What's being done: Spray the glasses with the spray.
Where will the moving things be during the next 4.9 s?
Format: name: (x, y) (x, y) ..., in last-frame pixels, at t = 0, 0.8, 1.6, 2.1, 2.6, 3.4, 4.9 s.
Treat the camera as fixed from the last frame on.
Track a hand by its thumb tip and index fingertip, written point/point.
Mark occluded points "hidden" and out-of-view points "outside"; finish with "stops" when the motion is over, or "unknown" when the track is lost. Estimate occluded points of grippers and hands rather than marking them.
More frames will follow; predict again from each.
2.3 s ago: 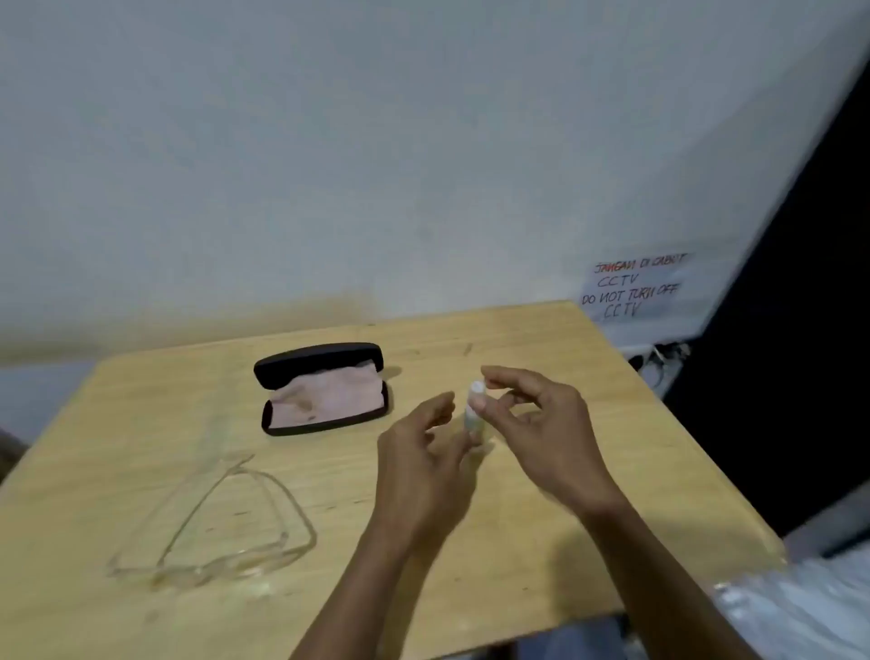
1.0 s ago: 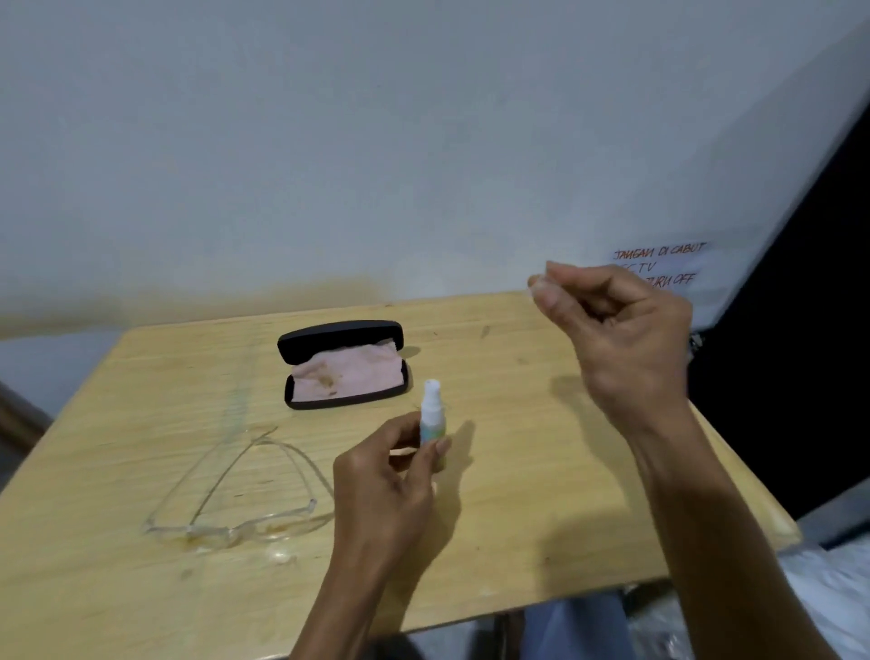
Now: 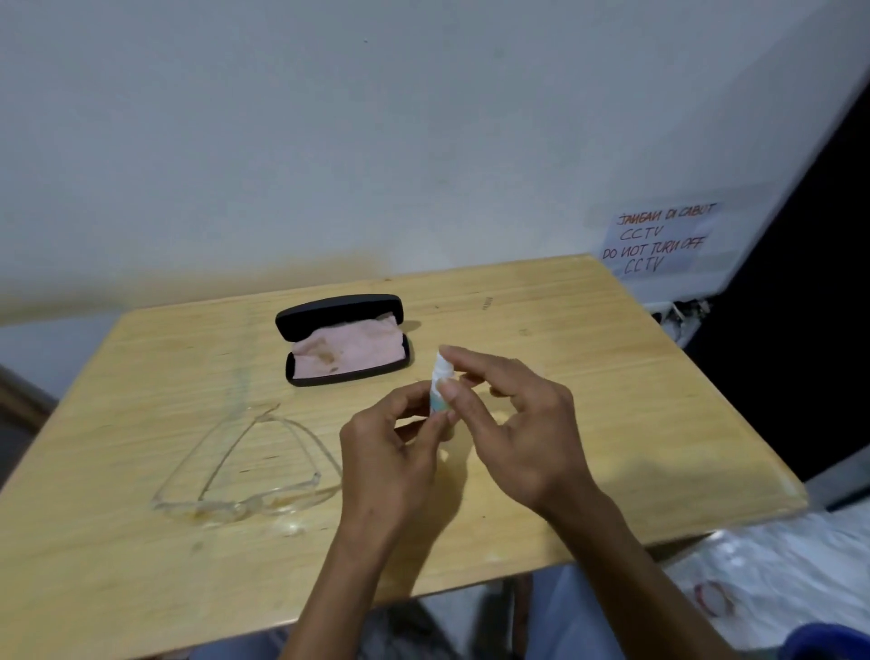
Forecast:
small spray bottle with green label: (440, 386) (416, 439) (420, 429) (370, 413) (335, 390) (339, 450) (391, 415)
clear-framed glasses: (242, 498) (251, 496) (223, 406) (273, 379) (297, 371) (260, 356) (240, 345)
left hand: (449, 410)/(448, 387) (248, 520)/(243, 483) (214, 410)/(223, 406) (263, 378)/(268, 387) (288, 367)/(289, 379) (246, 347)/(253, 370) (227, 334)/(237, 368)
right hand: (452, 385)/(450, 342) (430, 381)/(420, 352) (430, 365)/(400, 350) (389, 364)/(366, 308) (336, 356)/(324, 290) (345, 409)/(330, 350) (401, 361)/(384, 343)

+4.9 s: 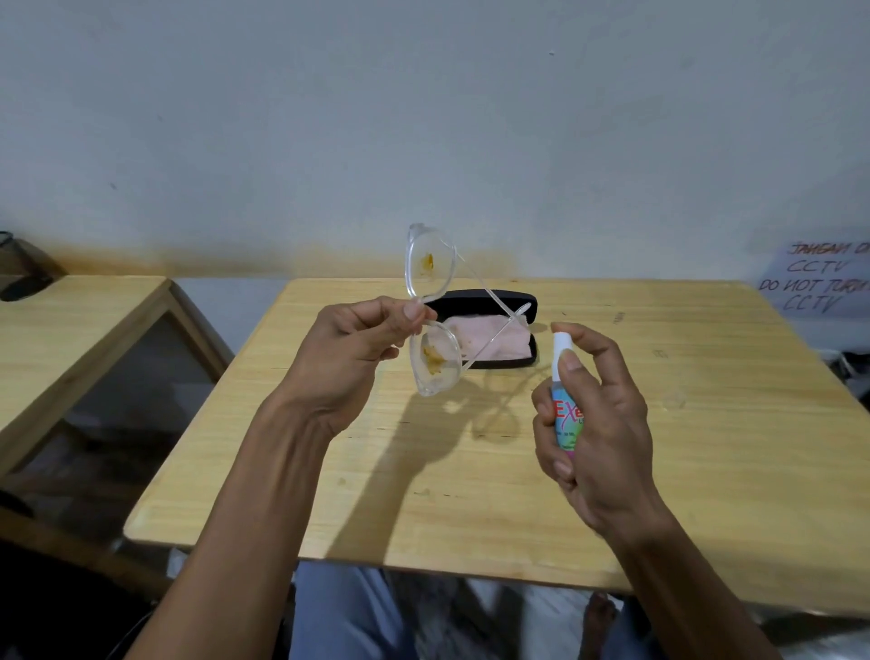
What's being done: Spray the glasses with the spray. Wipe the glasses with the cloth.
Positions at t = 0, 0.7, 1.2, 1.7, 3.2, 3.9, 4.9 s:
small spray bottle with green label: (565, 397) (599, 385) (645, 324) (637, 341) (638, 331) stops
clear-framed glasses: (431, 313) (444, 353) (429, 356) (435, 359) (400, 350) (438, 374) (490, 412)
pink cleaning cloth: (488, 339) (488, 339) (488, 339) (488, 339) (470, 336) (510, 343) (507, 383)
left hand: (428, 301)/(427, 331) (435, 350)/(442, 363) (427, 349)/(427, 357) (433, 354)/(434, 364) (397, 348)/(398, 354) (432, 370)/(434, 384) (494, 402)/(486, 421)
right hand: (563, 353)/(553, 332) (608, 342)/(593, 308) (639, 313)/(649, 303) (630, 324)/(642, 320) (504, 324)/(504, 325) (544, 293)/(532, 303) (515, 366)/(504, 353)

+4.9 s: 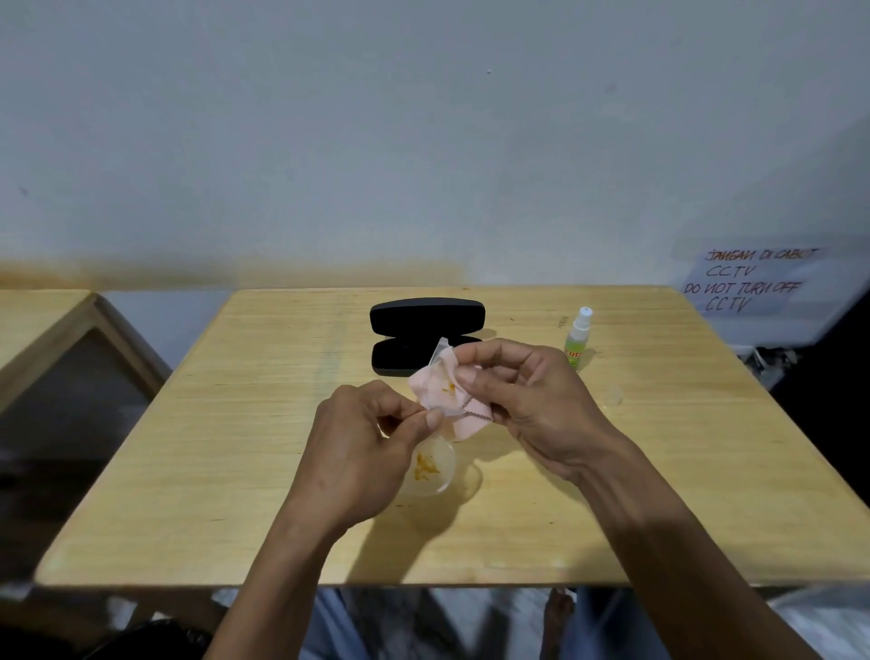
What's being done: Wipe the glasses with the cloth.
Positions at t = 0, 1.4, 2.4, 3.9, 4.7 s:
pink cleaning cloth: (451, 391) (443, 386) (459, 401) (469, 393) (474, 390)
right hand: (458, 373)/(448, 361) (448, 384)/(437, 366) (446, 403)/(448, 385) (467, 381)/(473, 368) (467, 386)/(474, 371)

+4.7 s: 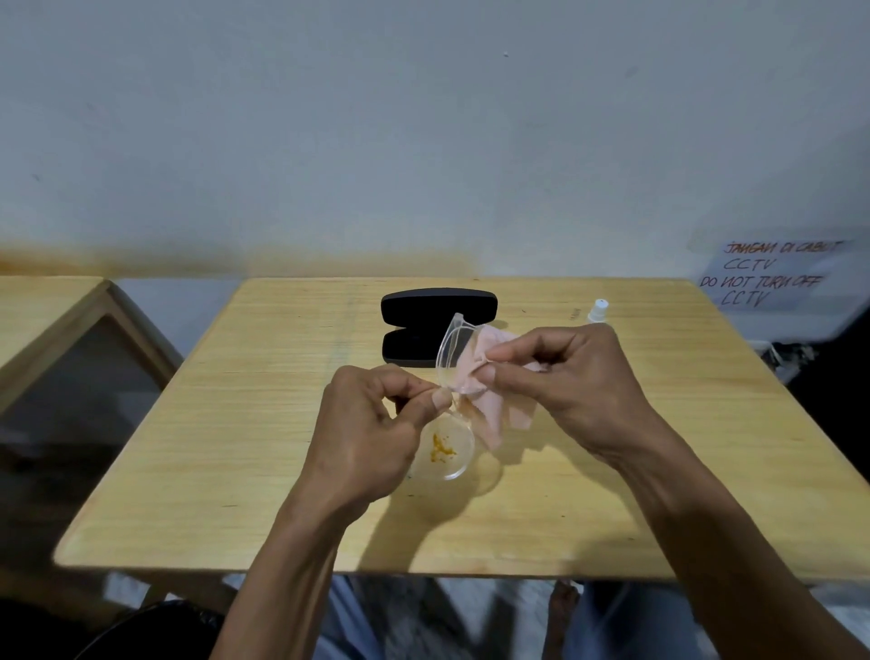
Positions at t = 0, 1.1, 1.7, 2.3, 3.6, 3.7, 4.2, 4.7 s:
clear-framed glasses: (450, 399) (441, 384) (442, 342) (440, 342) (444, 337) (441, 338) (433, 338) (442, 343)
pink cleaning cloth: (493, 380) (509, 365) (463, 391) (462, 396) (469, 383) (468, 384) (473, 393) (483, 383)
left hand: (447, 390)/(447, 406) (432, 380)/(433, 390) (442, 347)/(443, 348) (443, 344)/(444, 351) (448, 335)/(448, 346) (444, 336)/(445, 346) (431, 331)/(433, 344) (441, 338)/(440, 353)
right hand: (482, 377)/(490, 361) (519, 339)/(523, 338) (456, 371)/(458, 368) (442, 365)/(453, 361) (446, 364)/(462, 360) (445, 365)/(460, 362) (457, 390)/(465, 382) (469, 365)/(479, 359)

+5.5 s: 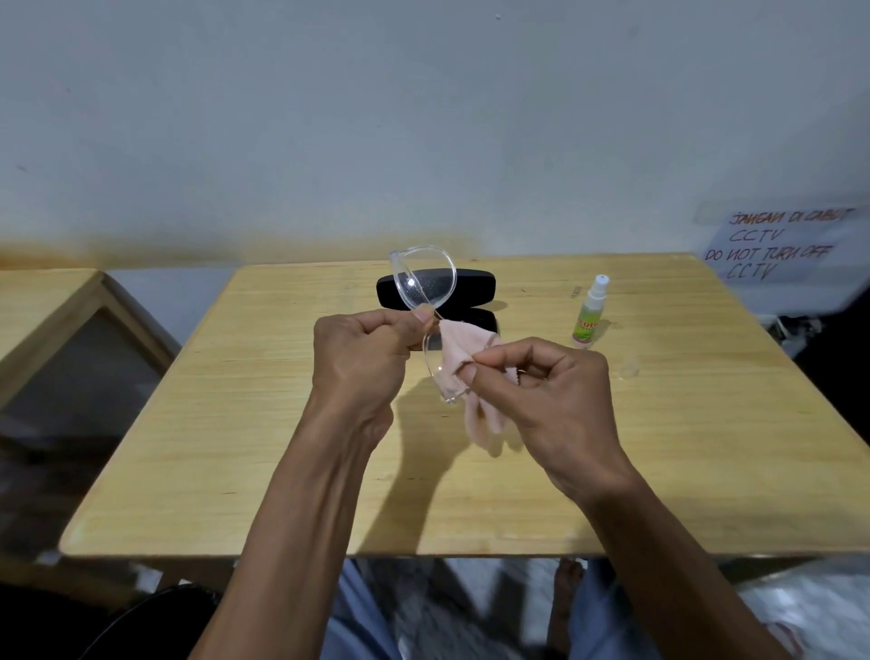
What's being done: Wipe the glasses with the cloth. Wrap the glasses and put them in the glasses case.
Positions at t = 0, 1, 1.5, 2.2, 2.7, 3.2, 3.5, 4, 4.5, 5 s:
clear-framed glasses: (431, 320) (428, 325) (428, 344) (326, 393) (327, 399) (301, 401) stops
pink cleaning cloth: (476, 374) (475, 375) (501, 350) (520, 379) (514, 399) (499, 420) (511, 418) (476, 402) (496, 405) (478, 397)
left hand: (431, 312)/(433, 326) (428, 317)/(427, 338) (424, 333)/(420, 354) (327, 389)/(323, 390) (330, 401)/(327, 383) (505, 394)/(477, 375) (467, 369)/(471, 379) (455, 350)/(460, 374) (470, 355)/(452, 374) (413, 330)/(414, 344)
right hand: (467, 370)/(478, 362) (473, 365)/(475, 342) (505, 320)/(515, 306) (548, 341)/(554, 329) (537, 362)/(539, 351) (510, 397)/(507, 383) (519, 392)/(519, 380) (488, 371)/(490, 384) (503, 325)/(500, 345) (537, 361)/(543, 372)

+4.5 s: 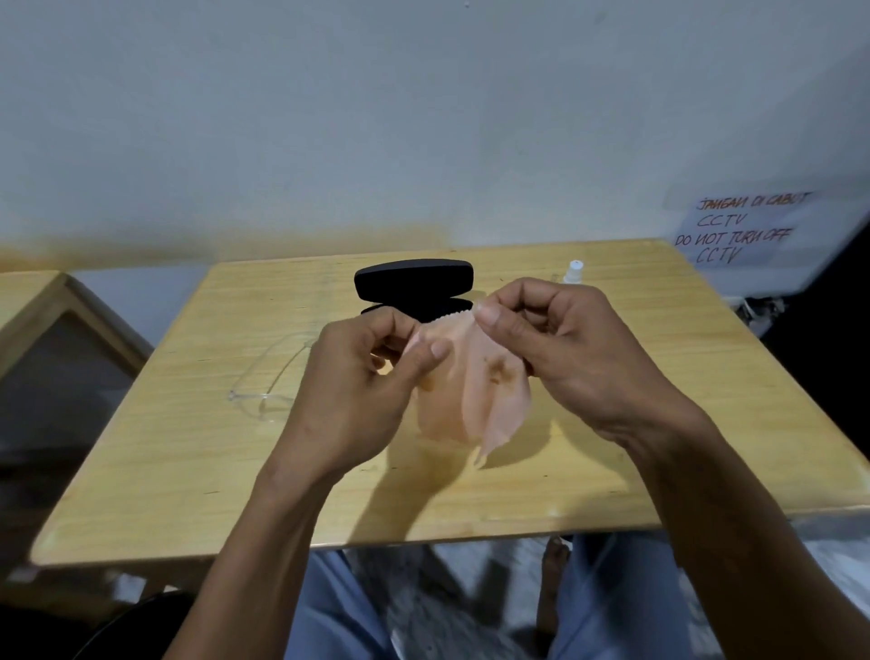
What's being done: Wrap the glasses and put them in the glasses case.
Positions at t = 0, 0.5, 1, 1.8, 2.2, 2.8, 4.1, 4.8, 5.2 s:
clear-framed glasses: (270, 393) (270, 393) (270, 393) (270, 393) (270, 393) (270, 393) (476, 396) stops
pink cleaning cloth: (470, 382) (453, 377) (466, 365) (478, 407) stops
left hand: (447, 340)/(431, 359) (390, 318)/(391, 331) (392, 318)/(388, 328) (424, 457)/(419, 464) (427, 456)/(423, 466) (265, 349)/(248, 354) (407, 390)/(408, 391) (415, 396)/(414, 398) (393, 403)/(396, 380)
right hand: (478, 308)/(476, 329) (513, 343)/(519, 354) (557, 307)/(553, 318) (548, 457)/(552, 458) (555, 461)/(556, 461) (437, 379)/(435, 386) (533, 380)/(533, 380) (528, 392)/(528, 388) (537, 390)/(540, 373)

